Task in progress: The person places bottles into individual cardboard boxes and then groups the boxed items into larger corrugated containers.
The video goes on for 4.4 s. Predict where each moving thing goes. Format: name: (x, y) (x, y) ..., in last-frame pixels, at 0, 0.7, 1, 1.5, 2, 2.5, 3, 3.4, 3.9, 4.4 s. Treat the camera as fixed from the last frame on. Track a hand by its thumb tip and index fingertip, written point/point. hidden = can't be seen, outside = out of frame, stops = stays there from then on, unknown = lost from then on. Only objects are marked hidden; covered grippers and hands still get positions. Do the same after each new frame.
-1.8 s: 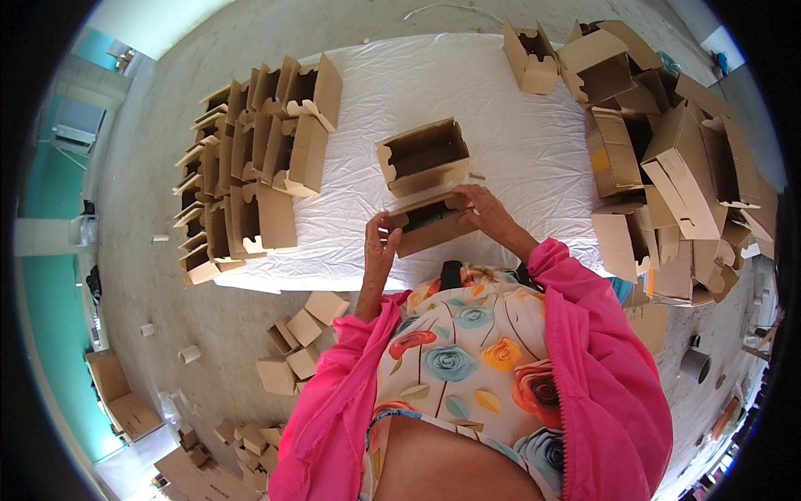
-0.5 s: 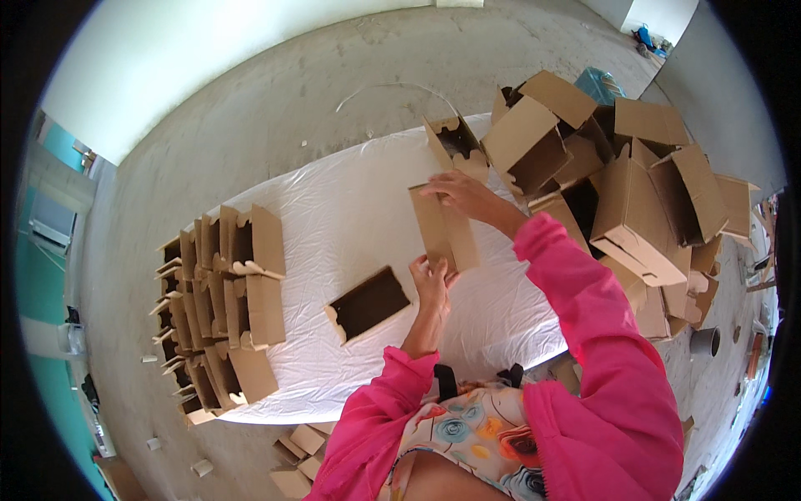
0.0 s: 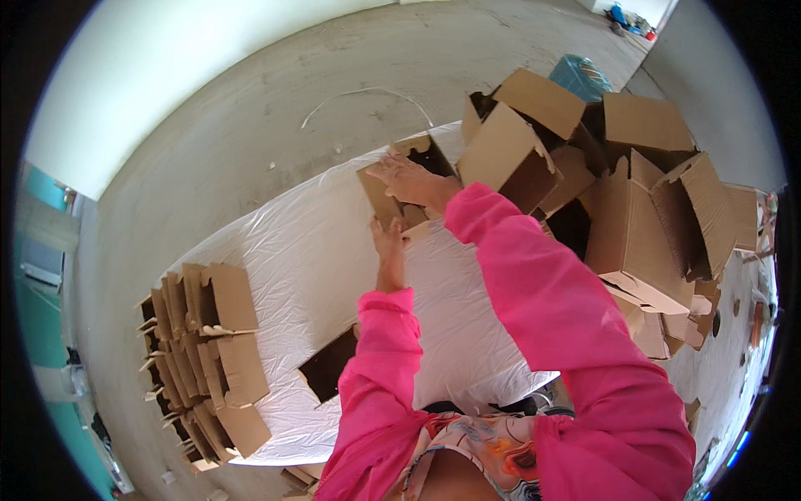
small brown cardboard box: (329, 364) (329, 364) (329, 364) (329, 364) (329, 364) (343, 369) (397, 393) (397, 395) (390, 406) (399, 412)
empty brown cardboard box: (509, 159) (522, 123) (731, 121) (734, 166) (652, 146) stops
small brown cardboard box: (234, 369) (234, 369) (234, 369) (234, 369) (234, 369) (226, 368) (274, 356) (325, 373) (319, 369) (327, 377)
plastic-wrapped white bottle: hidden hidden hidden hidden hidden (220, 369) (274, 356) (333, 369) (325, 354) (337, 351)
left hand: (398, 220)/(378, 215) (396, 205)/(386, 199) (402, 202)/(388, 194) (405, 200)/(386, 195) (390, 393)/(382, 374) (247, 385)/(230, 380) (288, 378)/(283, 372) (338, 389)/(328, 374) (321, 368)/(309, 355) (342, 369)/(324, 352)
right hand: (394, 192)/(373, 171) (586, 91)/(576, 68) unknown

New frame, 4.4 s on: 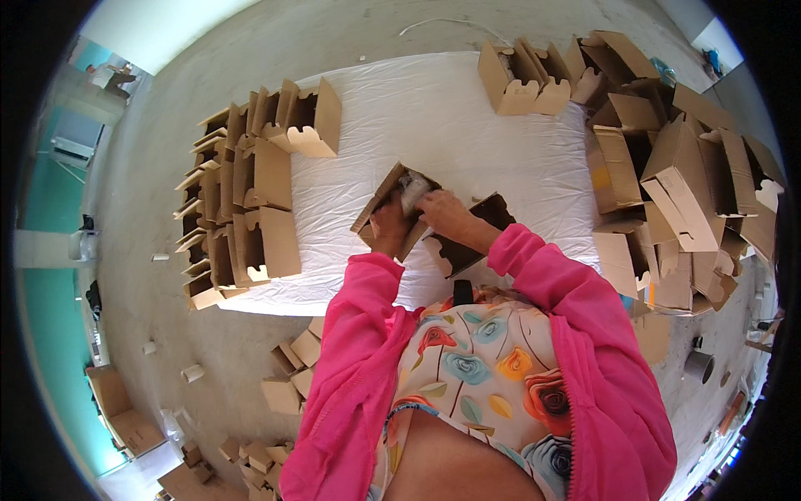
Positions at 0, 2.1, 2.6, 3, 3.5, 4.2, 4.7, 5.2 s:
plastic-wrapped white bottle: (412, 192) (482, 217) (469, 218) (456, 232) (444, 231) (456, 234) (461, 240) (462, 240)
white paper leaflet: hidden (505, 214) (662, 195) (746, 310) (629, 331) hidden hidden hidden
left hand: (410, 212)/(399, 190) (468, 245)/(461, 211) (460, 241)/(457, 212) (456, 240)/(453, 221) (444, 235)/(443, 225) (440, 237)/(442, 225) (413, 270)/(409, 254) (440, 270)/(427, 249)
right hand: (425, 218)/(422, 205) (501, 229)/(495, 201) (679, 245)/(687, 234) (729, 338)/(728, 334) (632, 356)/(627, 353) (611, 287)/(607, 291) (528, 242)/(524, 223) (497, 243)/(492, 220)

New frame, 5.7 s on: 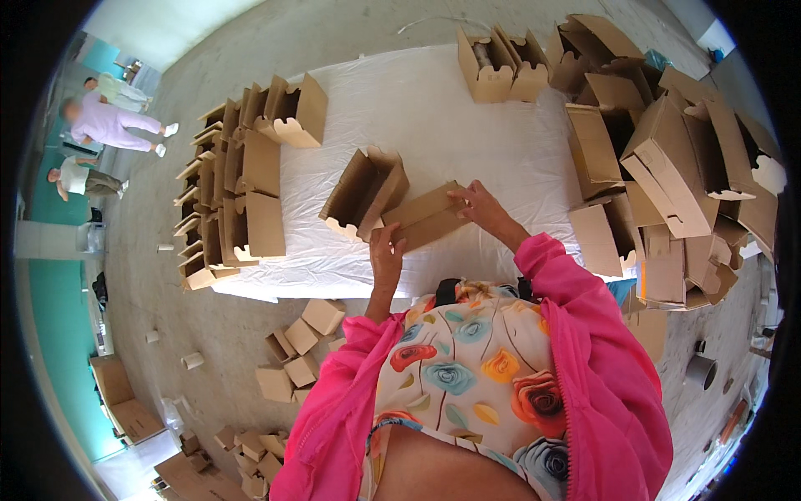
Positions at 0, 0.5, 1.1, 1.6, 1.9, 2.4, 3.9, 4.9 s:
small brown cardboard box: (424, 218) (428, 216) (440, 111) (454, 71) (455, 67) (464, 57) (453, 58) (453, 58)
small brown cardboard box: (364, 193) (364, 193) (364, 193) (364, 193) (364, 193) (364, 193) (345, 172) (362, 199)
left hand: (403, 241)/(397, 225) (402, 225)/(390, 213) (434, 143)/(424, 137) (453, 96)/(439, 86) (453, 86)/(440, 78) (458, 73)/(449, 65) (338, 214)/(333, 201) (304, 230)/(299, 217)
right hand: (461, 216)/(453, 193) (462, 213)/(455, 194) (445, 87)/(431, 78) (449, 72)/(445, 50) (451, 66)/(448, 45) (461, 70)/(460, 51) (383, 142)/(382, 145) (389, 223)/(376, 180)

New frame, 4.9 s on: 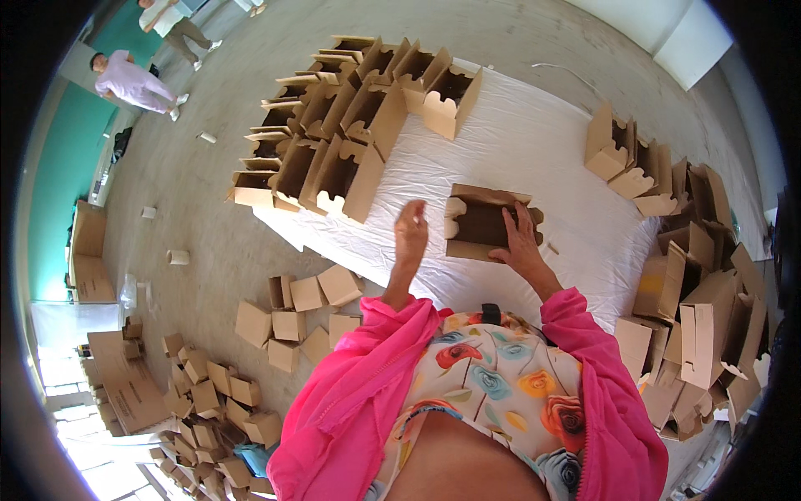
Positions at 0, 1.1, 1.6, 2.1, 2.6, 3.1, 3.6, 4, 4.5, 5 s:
small brown cardboard box: (491, 224) (485, 226) (498, 216) (498, 216) (498, 216) (498, 216) (498, 216) (491, 215) (549, 234) (546, 257)
small brown cardboard box: (347, 179) (366, 195) (374, 195) (375, 232) (373, 252) (404, 220) (404, 212) stops
plastic-wrapped white bottle with gold band: hidden hidden hidden (389, 233) (376, 264) (381, 240) (474, 227) (542, 234) (594, 252) (558, 252)
left hand: (412, 216)/(415, 202) (365, 198)/(360, 177) (389, 203)/(383, 176) (393, 245)/(389, 212) (379, 261)/(389, 255) (378, 242)/(387, 236) (459, 256)/(457, 217) (459, 217)/(452, 197) (517, 238)/(535, 235) (500, 245)/(501, 223)
right hand: (492, 255)/(504, 211) (484, 264)/(502, 209) (423, 207)/(435, 164) (423, 245)/(413, 225) (428, 247)/(422, 242) (432, 221)/(426, 215) (506, 206)/(497, 214) (578, 236)/(568, 235) (618, 265)/(615, 261) (581, 258)/(580, 256)

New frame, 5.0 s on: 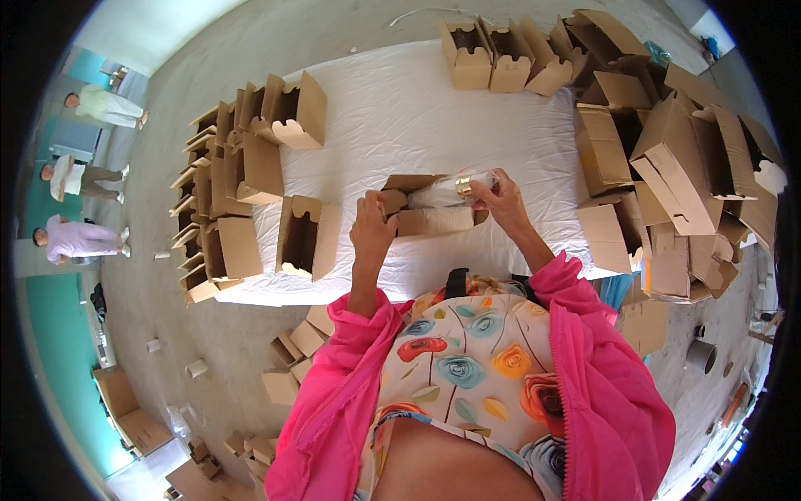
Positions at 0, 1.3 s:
plastic-wrapped white bottle with gold band: (451, 190) (447, 214)

